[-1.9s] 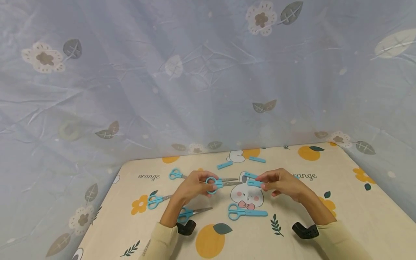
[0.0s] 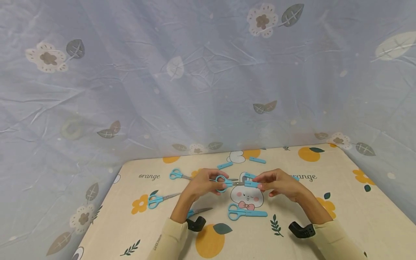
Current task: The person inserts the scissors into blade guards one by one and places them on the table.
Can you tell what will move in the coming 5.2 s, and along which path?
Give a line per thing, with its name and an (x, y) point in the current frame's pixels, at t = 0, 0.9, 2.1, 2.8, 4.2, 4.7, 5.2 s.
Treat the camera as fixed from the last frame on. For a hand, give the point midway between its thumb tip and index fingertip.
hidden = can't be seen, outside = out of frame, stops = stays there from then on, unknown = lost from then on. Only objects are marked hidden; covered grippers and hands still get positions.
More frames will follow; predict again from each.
blue-handled scissors: (231, 183) (233, 183) (235, 184) (236, 185) (238, 186) stops
left hand: (227, 182) (229, 182) (232, 183) (234, 184) (237, 185) stops

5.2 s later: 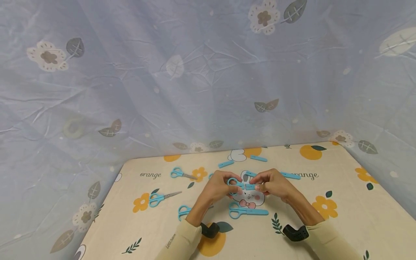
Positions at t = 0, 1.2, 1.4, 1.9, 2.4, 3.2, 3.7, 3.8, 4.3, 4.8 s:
blue-handled scissors: (240, 186) (241, 186) (241, 186) (241, 186) (241, 186) (241, 191) (242, 193) stops
blue blade guard: (252, 186) (250, 188) (250, 188) (251, 187) (251, 189) (252, 192) (253, 194) stops
left hand: (241, 185) (243, 187) (243, 187) (242, 186) (241, 186) (237, 188) (235, 189) stops
right hand: (251, 184) (250, 186) (250, 185) (252, 185) (253, 187) (254, 192) stops

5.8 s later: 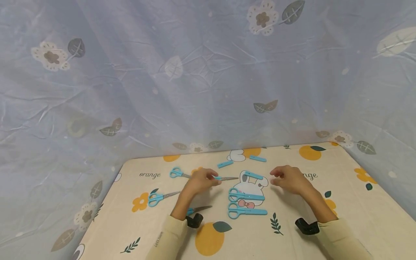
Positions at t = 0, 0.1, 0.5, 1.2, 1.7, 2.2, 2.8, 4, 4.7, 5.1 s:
left hand: (219, 179) (217, 179) (207, 175) (194, 172) (187, 173) (174, 178) (163, 184) (160, 195) (163, 196) (163, 198)
right hand: (270, 179) (271, 178) (277, 176) (285, 176) (286, 175) (289, 176) stops

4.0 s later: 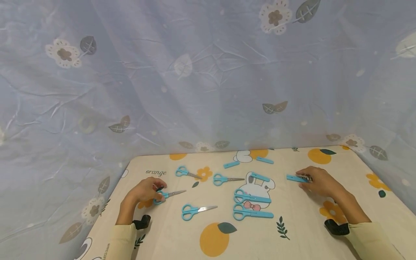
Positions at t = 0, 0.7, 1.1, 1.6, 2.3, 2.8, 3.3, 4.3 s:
blue-handled scissors: (167, 195) (168, 195) (168, 195) (169, 193) (169, 191) (170, 191) (172, 191) (177, 187)
left hand: (165, 193) (168, 194) (168, 196) (169, 196) (170, 193) (170, 191) (171, 190) (174, 179)

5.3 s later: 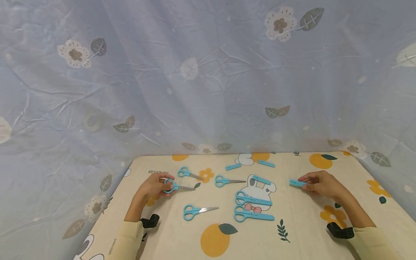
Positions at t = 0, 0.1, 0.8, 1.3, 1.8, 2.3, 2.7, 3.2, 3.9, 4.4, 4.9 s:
blue-handled scissors: (177, 187) (177, 187) (179, 182) (181, 177) (187, 174) (197, 173) (204, 172) (208, 173) (216, 173) (223, 173) (228, 174)
blue blade guard: (299, 184) (298, 183) (294, 180) (291, 180) (287, 178) (279, 176) (273, 177) (269, 178) (262, 179) (259, 179) (257, 178)
left hand: (173, 183) (173, 183) (174, 177) (176, 174) (182, 171) (192, 170) (199, 168) (203, 169) (211, 169) (218, 169) (223, 170)
right hand: (300, 183) (299, 183) (295, 180) (292, 180) (289, 177) (281, 176) (276, 177) (271, 178) (264, 179) (262, 179) (259, 178)

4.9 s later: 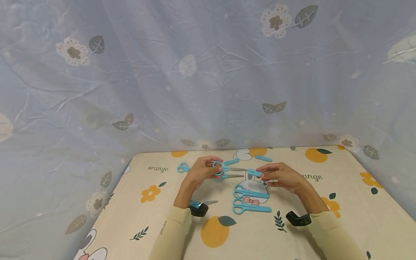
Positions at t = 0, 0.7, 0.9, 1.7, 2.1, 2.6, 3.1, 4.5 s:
blue-handled scissors: (227, 169) (231, 171) (232, 171) (236, 172) (237, 174) (238, 172) (239, 173) (242, 175)
left hand: (222, 165) (225, 166) (226, 167) (231, 169) (232, 170) (233, 170) (234, 171) (238, 173)

